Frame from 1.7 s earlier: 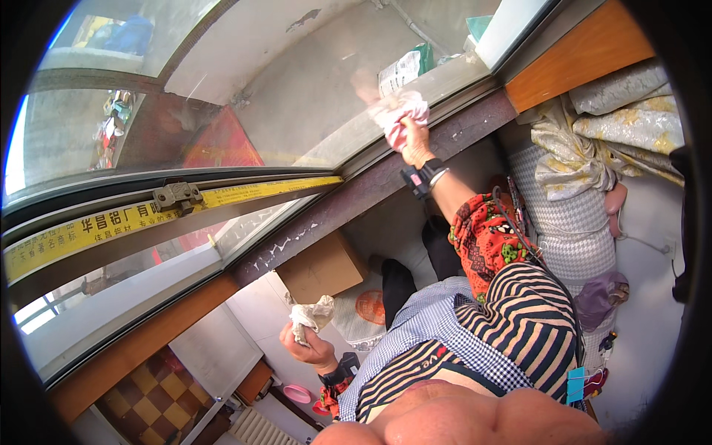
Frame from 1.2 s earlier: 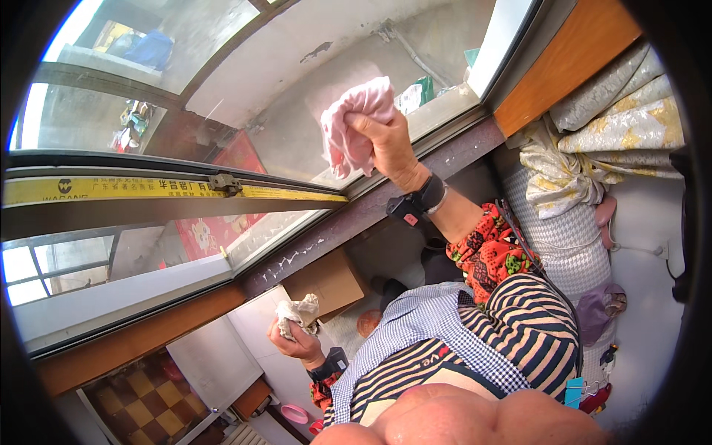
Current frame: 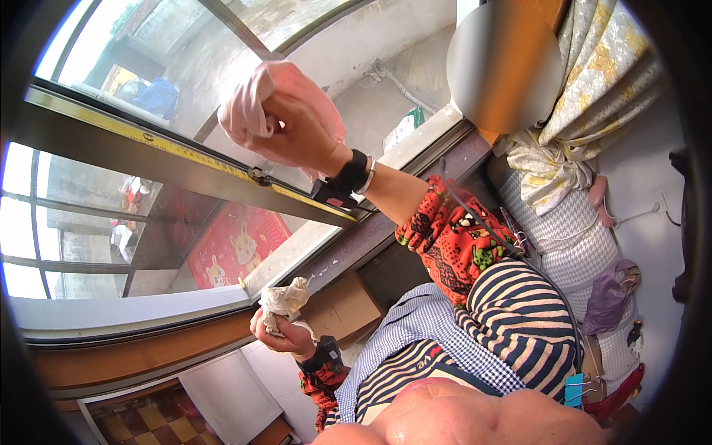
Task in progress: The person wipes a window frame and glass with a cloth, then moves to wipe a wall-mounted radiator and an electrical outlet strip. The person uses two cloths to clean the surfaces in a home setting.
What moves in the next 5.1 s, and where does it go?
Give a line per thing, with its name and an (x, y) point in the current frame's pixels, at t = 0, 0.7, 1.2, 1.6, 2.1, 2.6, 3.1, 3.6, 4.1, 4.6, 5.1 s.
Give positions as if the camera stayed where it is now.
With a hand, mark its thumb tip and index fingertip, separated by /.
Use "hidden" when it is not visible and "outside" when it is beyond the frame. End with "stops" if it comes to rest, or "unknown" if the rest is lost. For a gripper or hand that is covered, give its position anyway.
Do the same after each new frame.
pink cloth: (273, 102) (313, 75) (381, 127) (377, 82) (428, 71) (468, 112) (450, 139) (407, 122) (448, 132) (386, 152) (367, 125)
stained off-white rag: (284, 301) (257, 202) (264, 182) (260, 181) (253, 192) (239, 203) (238, 201) (239, 200) (227, 205) (252, 187) (263, 299)
left hand: (270, 317)/(263, 312) (246, 216)/(238, 207) (262, 186)/(253, 181) (258, 191)/(247, 183) (251, 198)/(238, 193) (241, 199)/(233, 196) (238, 196)/(231, 192) (227, 202)/(219, 199) (224, 202)/(215, 199) (244, 191)/(237, 186) (250, 301)/(243, 299)
right hand: (257, 137)/(255, 122) (296, 93)/(293, 77) (376, 135)/(378, 127) (355, 92)/(360, 78) (414, 79)/(415, 74) (456, 107)/(456, 105) (443, 133)/(444, 135) (391, 126)/(389, 126) (449, 123)/(447, 121) (399, 139)/(393, 142) (347, 123)/(345, 120)

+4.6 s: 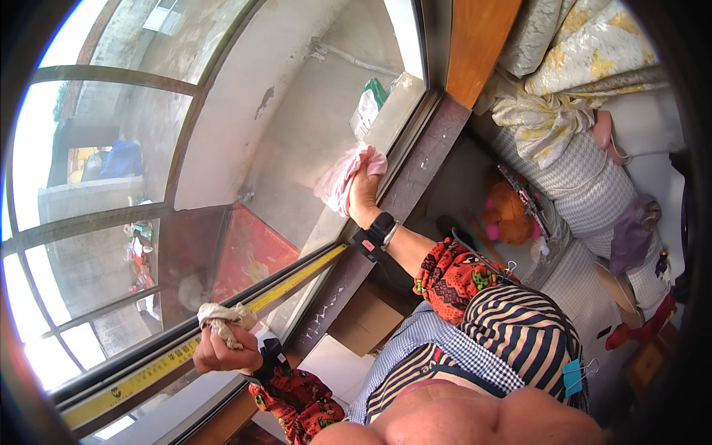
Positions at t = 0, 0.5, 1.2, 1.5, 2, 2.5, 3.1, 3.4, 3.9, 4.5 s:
pink cloth: (354, 174) (317, 165) (218, 196) (306, 223) (190, 309) (237, 294) (45, 316) hidden hidden hidden
stained off-white rag: (226, 319) (288, 369) (327, 375) (331, 375) (334, 368) (339, 366) (329, 348) (321, 343) (190, 329) (168, 316)
left hand: (222, 326)/(213, 329) (278, 373)/(272, 375) (318, 379)/(314, 378) (321, 380)/(318, 377) (326, 373)/(323, 369) (327, 370)/(325, 367) (320, 353)/(317, 351) (308, 347)/(306, 346) (197, 332)/(186, 338) (178, 316)/(168, 323)
right hand: (364, 152)/(358, 158) (293, 173)/(289, 170) (220, 224)/(217, 204) (286, 219)/(287, 209) (200, 312)/(186, 312) (231, 293)/(222, 286) (69, 318)/(56, 328) unknown

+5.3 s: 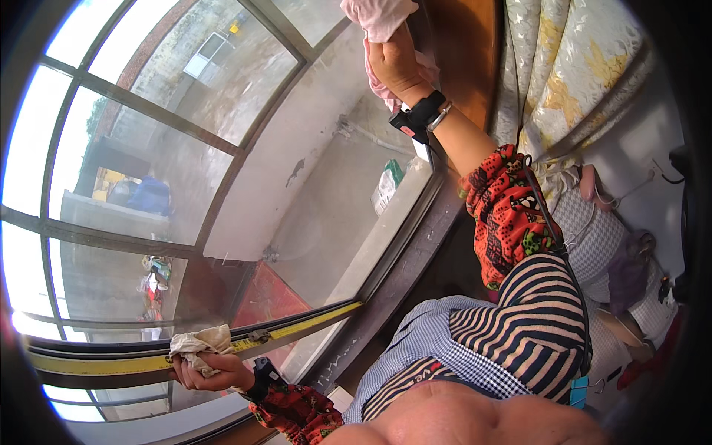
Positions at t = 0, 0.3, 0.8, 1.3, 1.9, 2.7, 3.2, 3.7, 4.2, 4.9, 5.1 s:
pink cloth: (382, 24) (427, 152) (408, 231) (424, 198) (350, 298) (355, 284) (311, 305) (404, 229) (351, 287) (388, 228) (358, 254)
stained off-white rag: (201, 346) (188, 361) (189, 366) (168, 382) (236, 375) (358, 419) (360, 410) (376, 397) (371, 385) (377, 386) (378, 387)
left hand: (195, 356)/(185, 361) (180, 373)/(169, 379) (175, 381)/(164, 390) (162, 393)/(152, 405) (221, 393)/(207, 394) (346, 424)/(342, 423) (348, 413)/(344, 413) (363, 401)/(360, 400) (358, 388)/(354, 387) (362, 391)/(361, 390) (364, 392)/(362, 391)
right hand: (368, 40)/(362, 20) (412, 157)/(414, 145) (395, 234)/(405, 226) (416, 205)/(416, 201) (348, 292)/(349, 292) (348, 294)/(351, 286) (308, 318)/(302, 311) (394, 234)/(400, 228) (353, 293)/(348, 279) (381, 228)/(387, 228) (347, 266)/(353, 267)

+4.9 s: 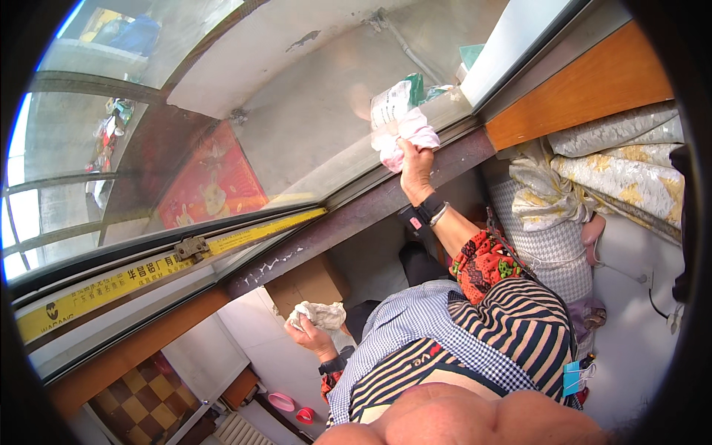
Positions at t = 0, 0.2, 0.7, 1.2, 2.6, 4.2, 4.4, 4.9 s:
pink cloth: (407, 142) (370, 157) (376, 144) (360, 202) (311, 271) (324, 291) (319, 292) (308, 304)
stained off-white rag: (317, 316) (317, 317) (314, 323) (340, 358) (373, 388) (272, 364) (266, 354) (276, 333)
left hand: (299, 316)/(297, 314) (301, 318)/(297, 315) (299, 323)/(296, 321) (321, 359)/(320, 358) (361, 397)/(364, 395) (261, 365)/(262, 364) (254, 354)/(255, 352) (264, 332)/(265, 329)
right hand: (400, 138)/(406, 142) (347, 165)/(355, 170) (372, 150)/(383, 135) (356, 199)/(357, 193) (300, 258)/(300, 252) (320, 288)/(322, 283) (316, 289)/(316, 285) (311, 309)/(306, 299)

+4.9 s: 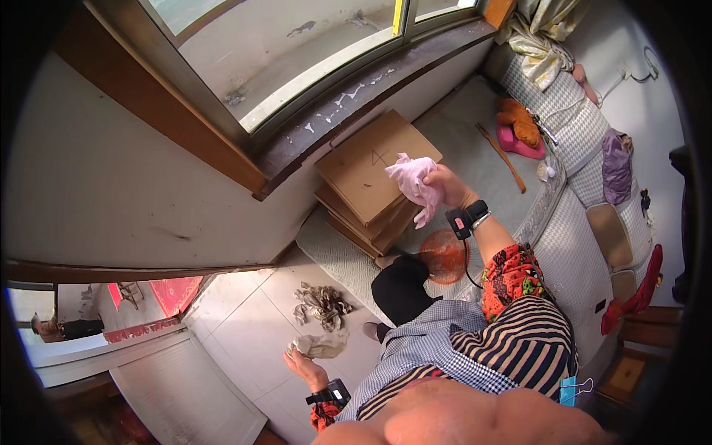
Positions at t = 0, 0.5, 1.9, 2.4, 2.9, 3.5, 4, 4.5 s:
pink cloth: (416, 182) (401, 252) (437, 282) (438, 279) (445, 256) (431, 194) (436, 182) (445, 165)
stained off-white rag: (318, 346) (313, 391) (255, 270) (274, 182) (296, 149) (291, 137) (357, 87) (314, 115)
left hand: (293, 349)/(294, 344) (288, 400)/(288, 393) (245, 272)/(232, 260) (251, 174)/(250, 170) (290, 140)/(281, 137) (299, 149)/(302, 139) (364, 99)/(365, 97) (325, 127)/(326, 123)
right hand: (426, 182)/(411, 175) (403, 227)/(390, 223) (446, 273)/(440, 269) (454, 275)/(446, 262) (464, 257)/(455, 240) (445, 190)/(435, 180) (441, 182)/(431, 177) (446, 167)/(436, 164)

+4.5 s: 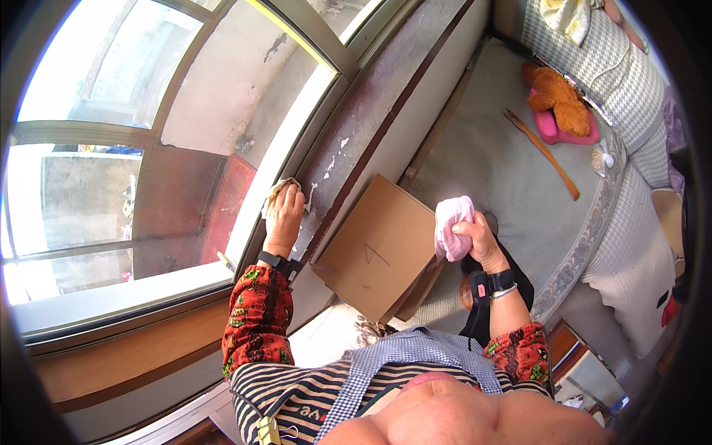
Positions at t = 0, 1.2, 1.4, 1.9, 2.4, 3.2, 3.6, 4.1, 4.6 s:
pink cloth: (454, 227) (452, 223) (455, 220) (456, 218) (440, 221) (444, 218) (416, 244) stops
stained off-white rag: (283, 194) (323, 126) (277, 213) (282, 208) (279, 222) (313, 220) (360, 202) (428, 166) (439, 42)
left hand: (301, 200)/(300, 196) (336, 138)/(335, 128) (287, 218)/(286, 209) (288, 214)/(290, 202) (289, 223)/(289, 212) (285, 224)/(281, 208) (342, 201)/(344, 183) (415, 133)/(394, 115) (393, 144)/(384, 108)
right hand: (456, 228)/(446, 217) (454, 226)/(442, 215) (457, 221)/(445, 211) (460, 216)/(448, 207) (441, 220)/(431, 211) (444, 215)/(432, 204) (407, 226)/(405, 207) (439, 179)/(439, 169) (440, 46)/(447, 48)

